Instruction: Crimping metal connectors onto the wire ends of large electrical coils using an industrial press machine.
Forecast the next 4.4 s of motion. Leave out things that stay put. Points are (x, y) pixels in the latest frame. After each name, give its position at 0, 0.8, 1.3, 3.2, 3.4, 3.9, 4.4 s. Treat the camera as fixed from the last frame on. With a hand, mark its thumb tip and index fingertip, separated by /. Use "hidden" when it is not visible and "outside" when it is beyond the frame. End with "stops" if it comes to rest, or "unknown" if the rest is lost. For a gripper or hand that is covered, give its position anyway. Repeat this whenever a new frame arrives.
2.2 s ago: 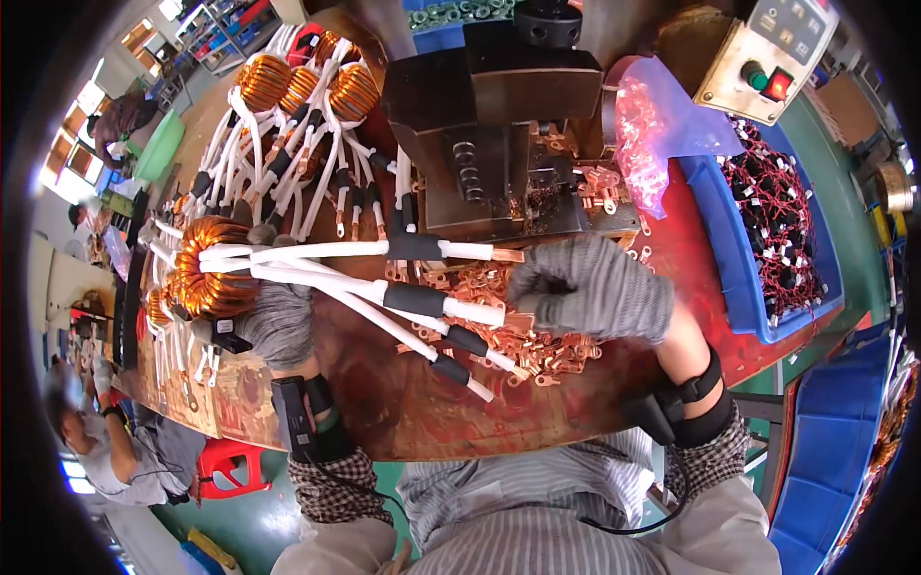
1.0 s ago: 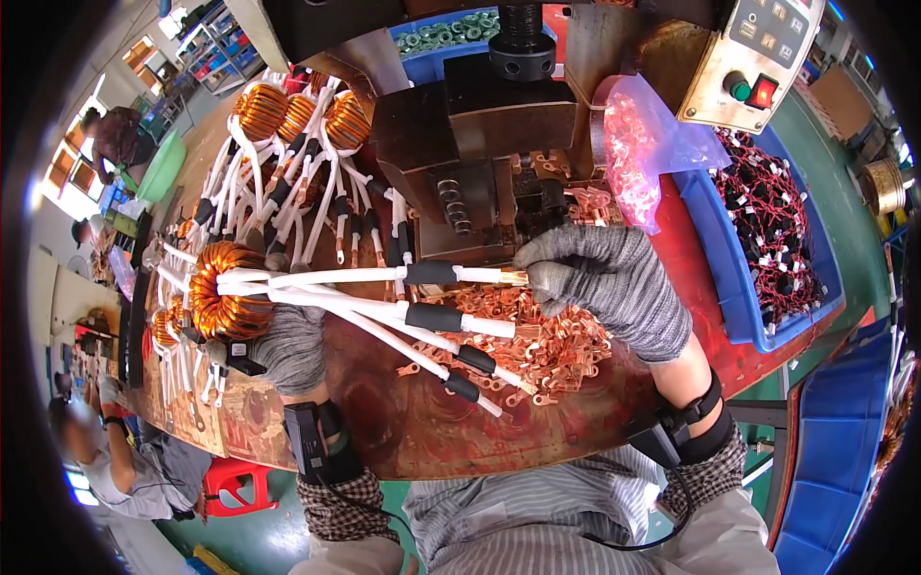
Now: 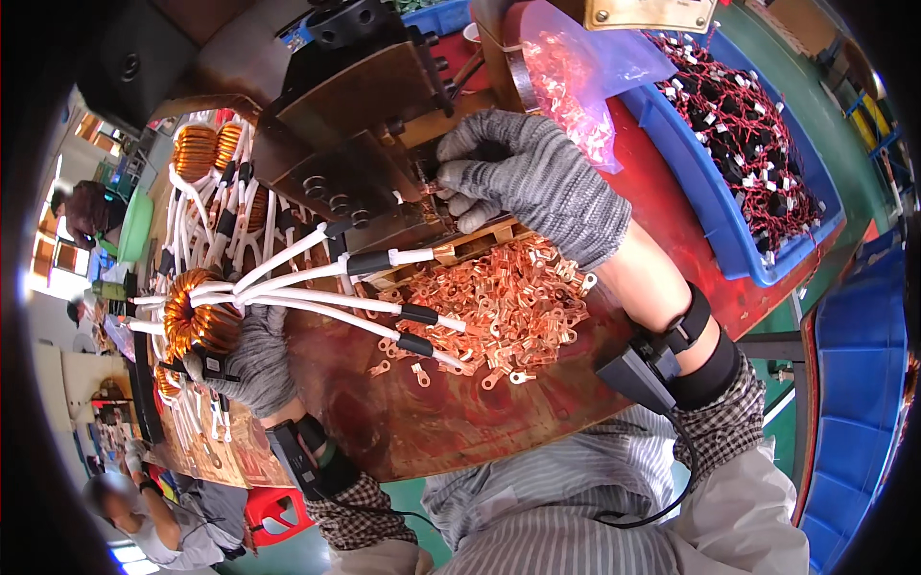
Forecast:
copper toroidal coil with white leads: (200, 315) (199, 315) (201, 314) (191, 338) (195, 338) (197, 333) (193, 328)
copper ring terminal: (429, 188) (429, 183) (444, 197) (450, 390) (456, 397) (464, 388) (461, 311)
copper ring terminal: hidden hidden hidden hidden (453, 288) (437, 273) (441, 219)
left hand: (186, 360)/(209, 285) (180, 355)/(203, 288) (188, 360)/(202, 287) (201, 374)/(183, 322) (184, 391)/(183, 318) (189, 398)/(186, 308) (190, 384)/(199, 299)
right hand: (446, 171)/(444, 162) (467, 149)/(472, 144) (515, 125)/(516, 141) (473, 308)/(468, 288) (474, 287)/(466, 276) (457, 270)/(444, 259) (460, 206)/(454, 196)

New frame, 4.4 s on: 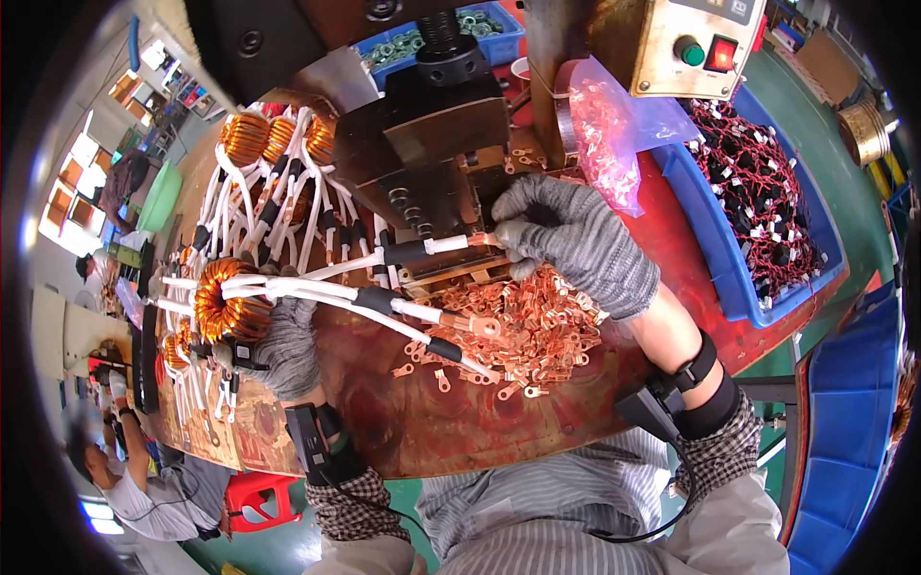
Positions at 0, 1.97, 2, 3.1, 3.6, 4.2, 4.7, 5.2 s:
copper toroidal coil with white leads: (232, 302) (213, 314) (213, 318) (195, 368) (189, 348) (186, 343) (191, 337) (193, 334)
copper ring terminal: (482, 326) (453, 440) (450, 450) (426, 517) (418, 516) (424, 500) (412, 495) (404, 488)
copper ring terminal: (485, 239) (507, 303) (507, 311) (496, 477) (481, 459) (469, 422) (458, 411) (459, 404)
left hand: (209, 358)/(233, 278) (206, 368)/(211, 270) (206, 363)/(213, 268) (214, 375)/(225, 339) (204, 399)/(205, 318) (204, 386)/(207, 313) (198, 386)/(210, 304) (198, 378)/(214, 299)
right hand: (504, 230)/(498, 220) (481, 364)/(478, 355) (484, 359)/(477, 361) (504, 263)/(509, 297) (513, 290)/(519, 269) (515, 309)/(518, 279) (512, 322)/(509, 293) (523, 292)/(508, 276)

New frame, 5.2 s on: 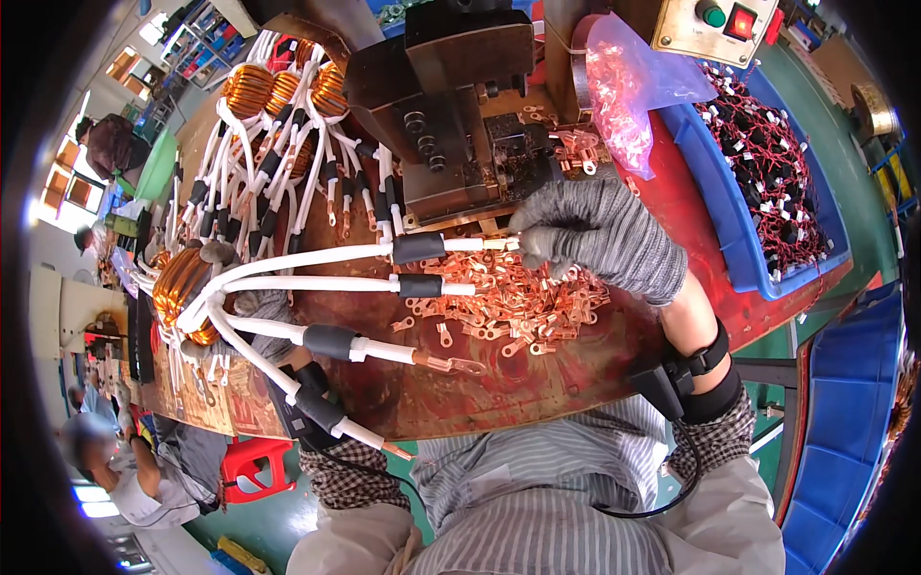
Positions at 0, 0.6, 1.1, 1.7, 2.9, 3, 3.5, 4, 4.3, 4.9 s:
copper toroidal coil with white leads: (186, 292) (185, 291) (200, 287) (201, 294) (203, 298) (202, 297) (194, 314) (197, 321) (198, 315) (208, 319)
copper ring terminal: (400, 453) (391, 458) (449, 401) (446, 347) (431, 338) (431, 336) (423, 441) (445, 512) (451, 485) (426, 488)
copper ring terminal: (459, 365) (452, 372) (477, 286) (464, 234) (446, 230) (446, 228) (482, 333) (523, 462) (531, 416) (479, 422)
copper ring terminal: (511, 243) (495, 245) (519, 200) (489, 166) (474, 160) (476, 159) (525, 269) (576, 400) (572, 347) (538, 334)
left hand: (190, 338)/(209, 254) (191, 354)/(207, 260) (196, 363)/(211, 261) (181, 352)/(199, 269) (185, 345)/(197, 277) (185, 346)/(196, 277) (196, 356)/(212, 271) (223, 352)/(236, 280) (222, 339)/(233, 276) unknown
right hand: (534, 242)/(518, 227) (510, 244)/(493, 227) (544, 203)/(522, 187) (520, 159)/(508, 149) (538, 124)/(535, 120) (551, 114)/(547, 112) (561, 185)/(541, 178) (501, 309)/(485, 292) (483, 334)/(467, 316) (525, 207)/(495, 190)

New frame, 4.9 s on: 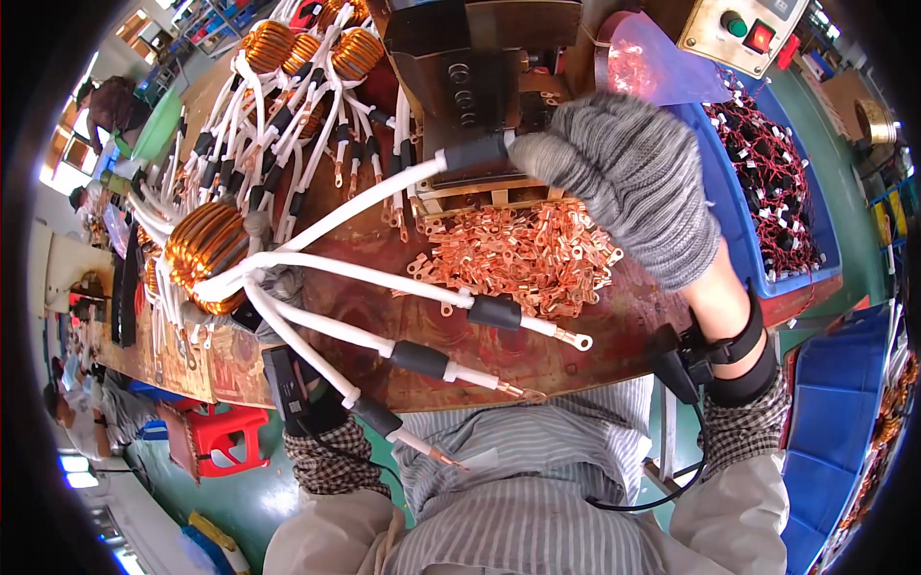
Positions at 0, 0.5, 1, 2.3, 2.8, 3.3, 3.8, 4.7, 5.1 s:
copper toroidal coil with white leads: (209, 253) (170, 286) (171, 282) (176, 270) (202, 251) (212, 232) (215, 229) (206, 241) (200, 271)
copper ring terminal: (410, 465) (392, 466) (389, 468) (388, 458) (440, 383) (431, 346) (432, 340) (434, 328) (488, 401)
copper ring terminal: (470, 399) (434, 400) (425, 415) (432, 392) (472, 292) (461, 244) (461, 238) (460, 227) hidden
copper ring terminal: (535, 314) (513, 305) (510, 327) (505, 307) (516, 242) (499, 206) (499, 202) (499, 194) hidden
copper ring terminal: hidden hidden hidden (493, 217) (521, 167) (509, 135) (511, 124) hidden hidden
right hand: (550, 173)/(524, 153) (535, 231)/(537, 210) (528, 234)/(528, 214) (518, 222)/(490, 206) (548, 167)/(531, 150) (532, 127)/(526, 120) (534, 120)/(527, 114) (625, 70)/(609, 70) (572, 134)/(539, 120)

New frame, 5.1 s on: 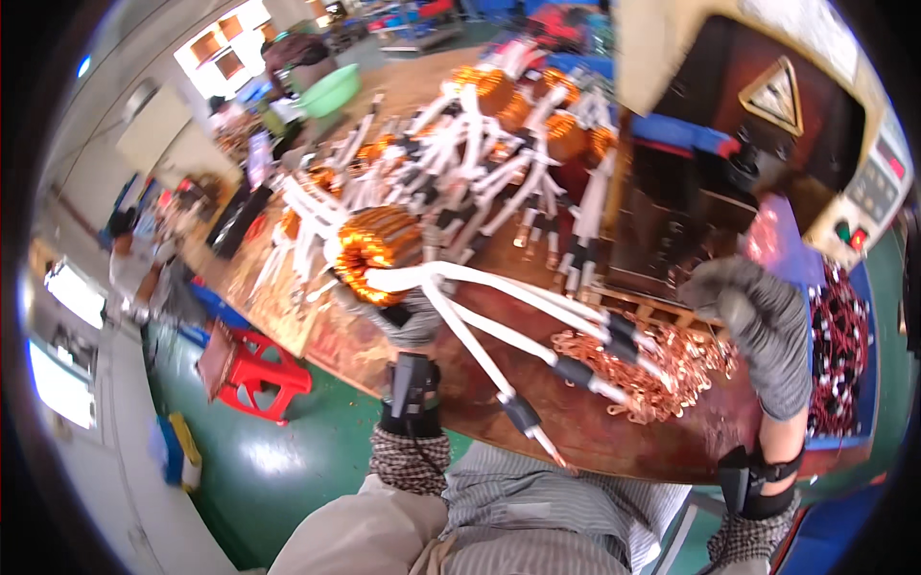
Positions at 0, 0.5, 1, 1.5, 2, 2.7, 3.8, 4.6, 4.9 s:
copper toroidal coil with white leads: (378, 254) (335, 273) (354, 85) (484, 94) stops
copper toroidal coil with white leads: (292, 224) (292, 224) (292, 224) (285, 229) (268, 231) (250, 252) stops
large copper toroidal coil with white leads: hidden hidden (297, 192) (297, 192) (297, 192) (295, 193) (175, 294) (518, 434) (491, 440)
copper toroidal coil with white leads: hidden hidden (315, 221) (315, 221) (315, 221) hidden hidden (315, 225) (297, 225)
left hand: (342, 299)/(372, 240) (286, 298)/(323, 256) (236, 221)/(248, 208) (290, 262)/(275, 257) (282, 251)/(285, 256) (312, 227)/(317, 220) (273, 357)/(261, 341) (325, 253)/(327, 258) (302, 236)/(307, 246)
right hand: (727, 299)/(707, 276) (412, 408)/(424, 407) (375, 136)/(379, 144) (372, 183)/(393, 180) (608, 314)/(606, 313) (615, 379)/(610, 375) (416, 367)/(413, 324) (595, 201)/(575, 316) (563, 230)/(546, 354)

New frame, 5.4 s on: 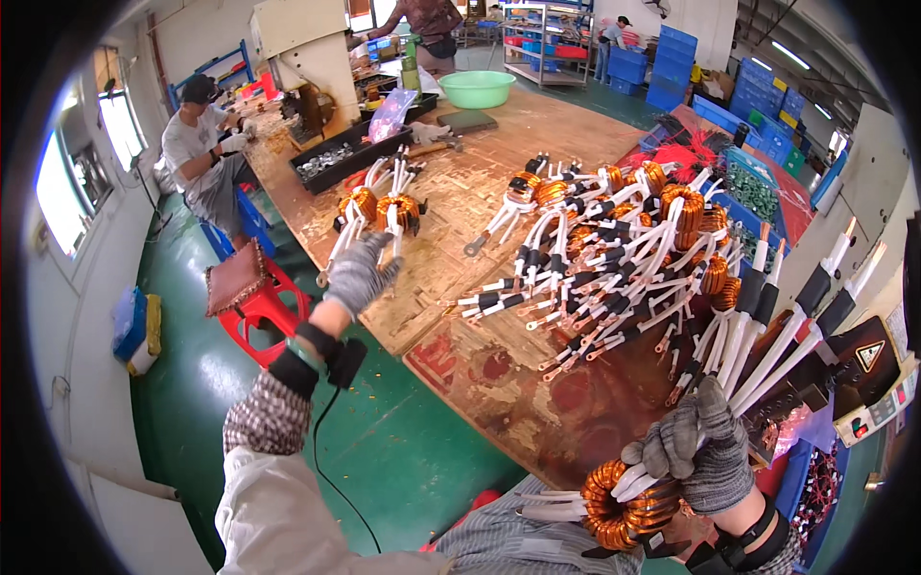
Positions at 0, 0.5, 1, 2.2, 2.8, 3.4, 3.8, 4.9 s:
large copper toroidal coil with white leads: (627, 505) (579, 505) (633, 434) (673, 393) (632, 358) (656, 326) (657, 345) (627, 311)
left hand: (396, 263)/(388, 236) (550, 510)/(599, 464) (609, 464)/(659, 399) (596, 426)/(679, 356) (599, 391)/(673, 368) (614, 331)/(654, 325) (632, 371)/(680, 350) (634, 336)/(665, 345)
right hand: (718, 373)/(697, 460) (662, 400)/(630, 434) (700, 478)/(731, 439) (695, 542)/(657, 540) (748, 490)/(736, 450) (782, 442)/(760, 415) (779, 458)/(761, 438) (688, 506)/(698, 515)

